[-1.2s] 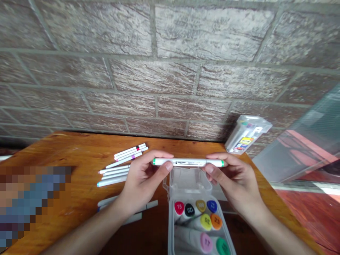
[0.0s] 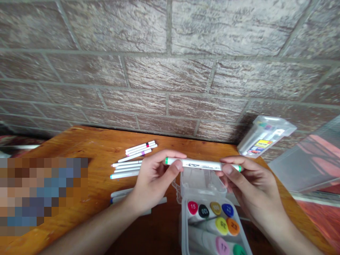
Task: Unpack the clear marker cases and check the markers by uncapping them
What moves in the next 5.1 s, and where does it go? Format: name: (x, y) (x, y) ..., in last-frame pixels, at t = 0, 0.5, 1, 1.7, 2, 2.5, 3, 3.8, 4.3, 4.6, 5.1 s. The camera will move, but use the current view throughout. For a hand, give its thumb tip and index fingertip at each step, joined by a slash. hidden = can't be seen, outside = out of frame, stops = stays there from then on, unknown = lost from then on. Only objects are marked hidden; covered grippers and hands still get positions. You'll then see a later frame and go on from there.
left hand: (183, 160)/(186, 159) (185, 162)/(186, 158) (186, 163)/(186, 161) (186, 162)/(186, 159) (181, 160)/(186, 157) (174, 154)/(185, 151) (169, 152)/(183, 147) (172, 156)/(181, 149) (184, 161)/(184, 158) (186, 163)/(187, 158) (187, 164)/(188, 159)
right hand: (223, 165)/(221, 162) (221, 169)/(221, 161) (220, 169)/(221, 164) (221, 167)/(220, 162) (226, 165)/(223, 160) (234, 162)/(222, 156) (238, 159)/(225, 148) (231, 163)/(223, 152) (222, 168)/(223, 165) (223, 167)/(221, 161) (223, 168)/(219, 162)

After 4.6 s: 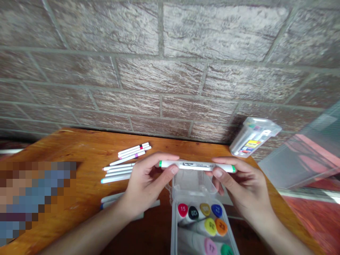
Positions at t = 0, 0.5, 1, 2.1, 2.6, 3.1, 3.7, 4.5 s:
left hand: (178, 165)/(179, 160) (179, 166)/(180, 161) (172, 161)/(178, 158) (169, 159)/(178, 158) (179, 165)/(181, 161) (172, 159)/(179, 158) (165, 153)/(175, 152) (168, 155)/(174, 151)
right hand: (213, 168)/(211, 162) (213, 169)/(210, 163) (217, 167)/(209, 162) (220, 163)/(210, 161) (211, 169)/(209, 165) (218, 165)/(210, 162) (225, 160)/(212, 157) (224, 160)/(213, 156)

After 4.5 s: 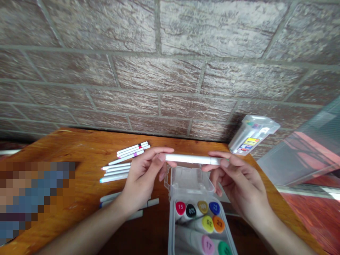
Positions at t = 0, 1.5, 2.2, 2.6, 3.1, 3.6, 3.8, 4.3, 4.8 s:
white marker with green ends: (193, 159) (193, 165) stops
left hand: (166, 154)/(173, 150) (176, 164)/(176, 161) (175, 162)/(177, 160) (178, 166)/(178, 161) (179, 169)/(179, 158) (179, 168)/(177, 159) (177, 166)/(176, 161) (177, 166)/(177, 164) (175, 163)/(177, 161)
right hand: (222, 158)/(211, 154) (209, 169)/(208, 163) (214, 166)/(209, 161) (210, 167)/(208, 162) (214, 167)/(210, 158) (208, 169)/(208, 161) (208, 170)/(207, 163) (211, 168)/(208, 163) (213, 167)/(209, 162)

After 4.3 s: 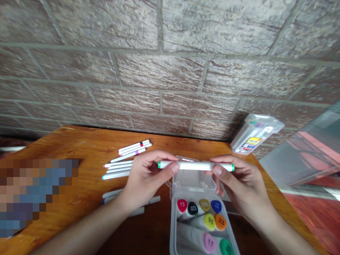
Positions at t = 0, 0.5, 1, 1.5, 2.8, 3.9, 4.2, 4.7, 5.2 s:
white marker with green ends: (196, 166) (196, 164) (196, 165) (196, 164) (195, 159) (196, 158) (196, 159) (196, 164) (196, 163)
left hand: (179, 164)/(179, 162) (177, 161)/(179, 159) (181, 164)/(180, 160) (179, 163)/(180, 159) (168, 152)/(176, 150) (171, 154)/(177, 151) (175, 158)/(177, 154) (180, 164)/(176, 159) (180, 162)/(179, 158)
right hand: (213, 166)/(210, 162) (215, 165)/(211, 161) (212, 166)/(211, 161) (212, 167)/(211, 159) (221, 158)/(211, 154) (224, 154)/(212, 152) (219, 159)/(212, 155) (210, 167)/(211, 162) (210, 166)/(211, 160)

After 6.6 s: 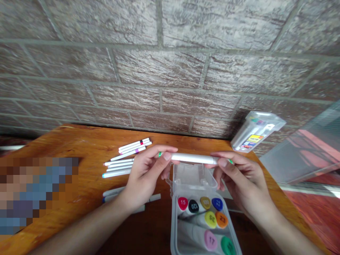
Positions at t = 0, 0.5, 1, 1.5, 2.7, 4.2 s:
left hand: (172, 153)/(178, 150) (169, 151)/(177, 149) (168, 150)/(177, 150) (165, 149)/(177, 149) (167, 147)/(176, 148) (180, 159)/(178, 154)
right hand: (218, 160)/(212, 155) (222, 156)/(213, 153) (224, 155)/(214, 152) (225, 155)/(214, 152) (225, 154)/(215, 152) (215, 161)/(213, 156)

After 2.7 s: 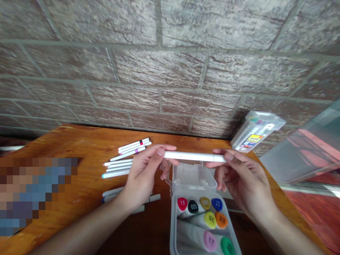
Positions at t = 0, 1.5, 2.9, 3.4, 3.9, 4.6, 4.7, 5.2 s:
left hand: (166, 147)/(176, 148) (180, 159)/(178, 154) (178, 161)/(180, 158) (181, 162)/(181, 158) (177, 157)/(179, 156) (171, 156)/(178, 153) (171, 156)/(178, 152) (168, 152)/(176, 149)
right hand: (225, 154)/(214, 152) (215, 161)/(212, 156) (214, 162)/(212, 161) (211, 164)/(212, 160) (215, 162)/(213, 160) (217, 160)/(213, 158) (217, 160)/(214, 159) (221, 157)/(213, 154)

